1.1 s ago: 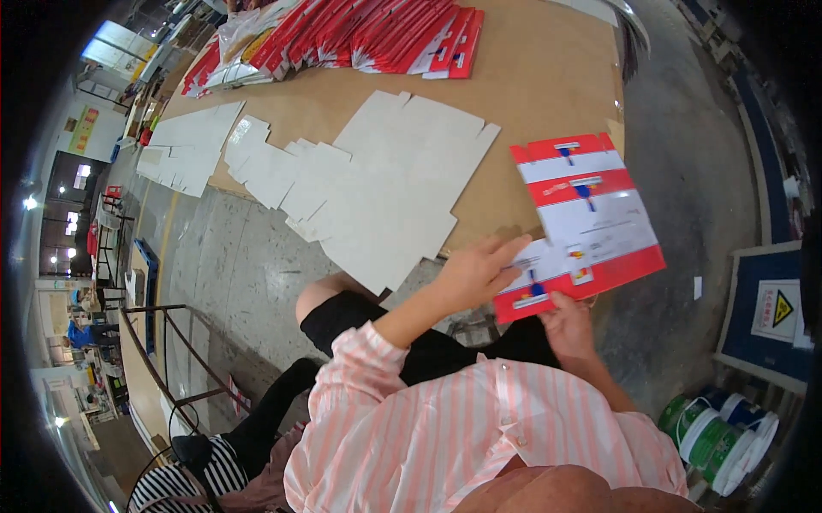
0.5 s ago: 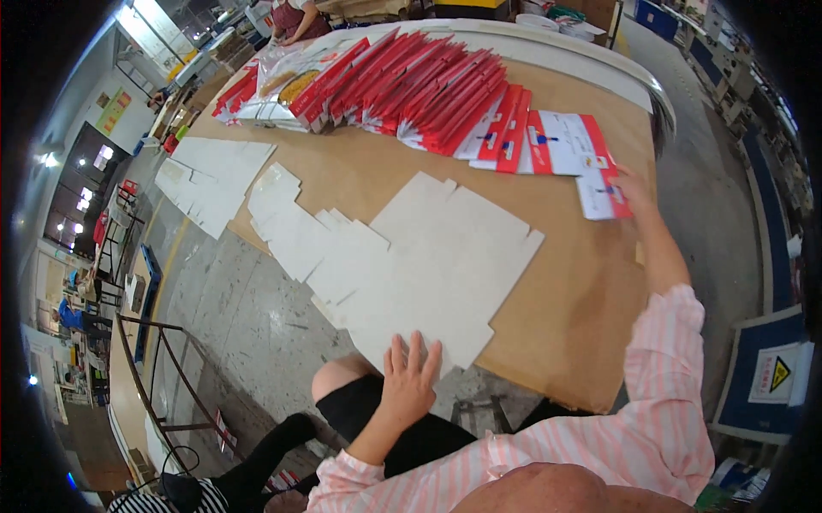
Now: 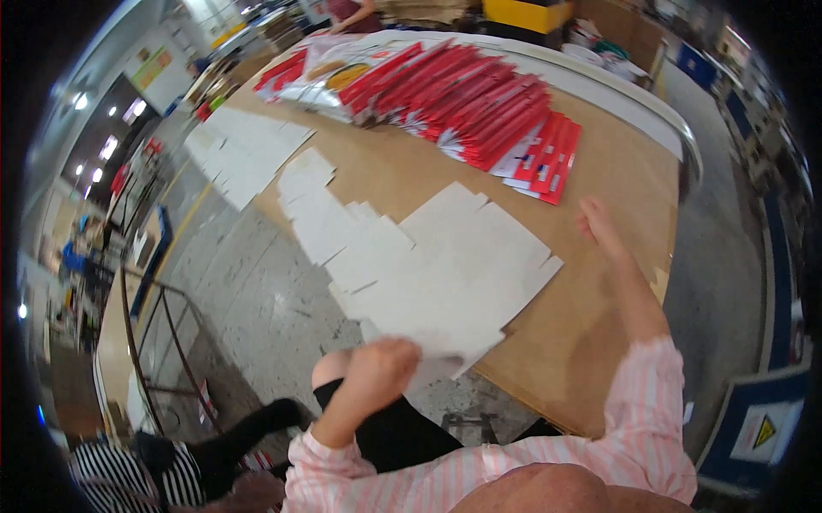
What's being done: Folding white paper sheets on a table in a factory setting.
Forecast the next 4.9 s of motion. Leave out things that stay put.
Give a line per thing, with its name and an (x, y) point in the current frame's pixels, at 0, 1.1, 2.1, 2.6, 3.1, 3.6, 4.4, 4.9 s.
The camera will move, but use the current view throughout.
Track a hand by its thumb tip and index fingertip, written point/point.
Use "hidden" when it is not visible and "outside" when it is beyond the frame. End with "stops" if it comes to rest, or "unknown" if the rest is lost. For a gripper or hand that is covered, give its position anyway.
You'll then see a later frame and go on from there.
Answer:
red and white paper carton: (460, 276) (603, 341) (617, 332) (599, 337) (576, 341) (582, 348) (581, 356) (583, 356)
left hand: (407, 372)/(413, 358) (529, 374)/(532, 365) (555, 395)/(577, 378) (543, 375)/(550, 351) (463, 335)/(455, 324) (417, 314)/(418, 292) (489, 374)/(495, 351) (508, 354)/(523, 336)
right hand: (582, 201)/(581, 198) (610, 411)/(625, 394) (594, 386)/(616, 366) (587, 402)/(598, 381) (564, 396)/(572, 371) (571, 400)/(578, 373) (552, 403)/(571, 374) (552, 397)/(570, 372)

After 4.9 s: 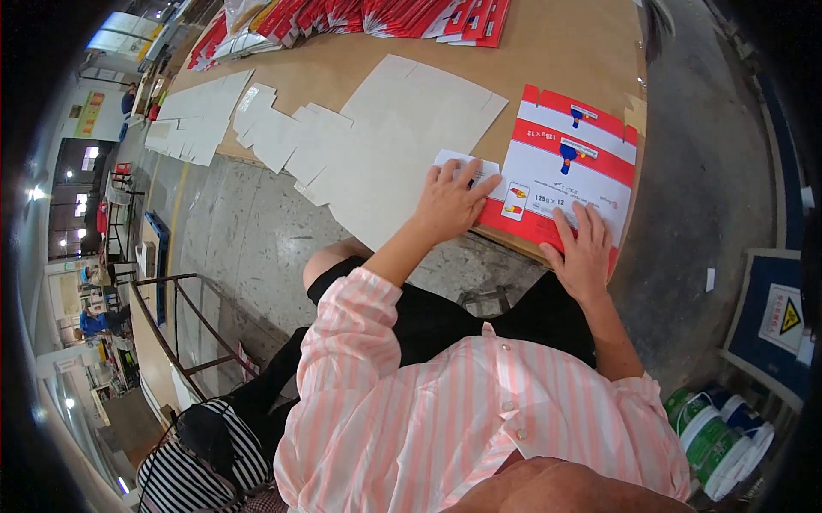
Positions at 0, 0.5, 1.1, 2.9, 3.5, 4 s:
red and white paper carton: (560, 180) (639, 181) (550, 21) (516, 16) stops
red and white paper carton: (405, 135) (405, 135) (405, 135) (591, 180) (628, 177) (589, 178)
left hand: (486, 200)/(497, 178) (481, 221)/(482, 182) (409, 259)/(408, 208) (525, 220)/(532, 207) (555, 246)/(573, 226) (534, 220)/(545, 196)
right hand: (549, 243)/(561, 212) (603, 250)/(600, 231) (582, 55)/(585, 43) (608, 250)/(640, 219) (604, 227)/(625, 204) (595, 246)/(601, 220)

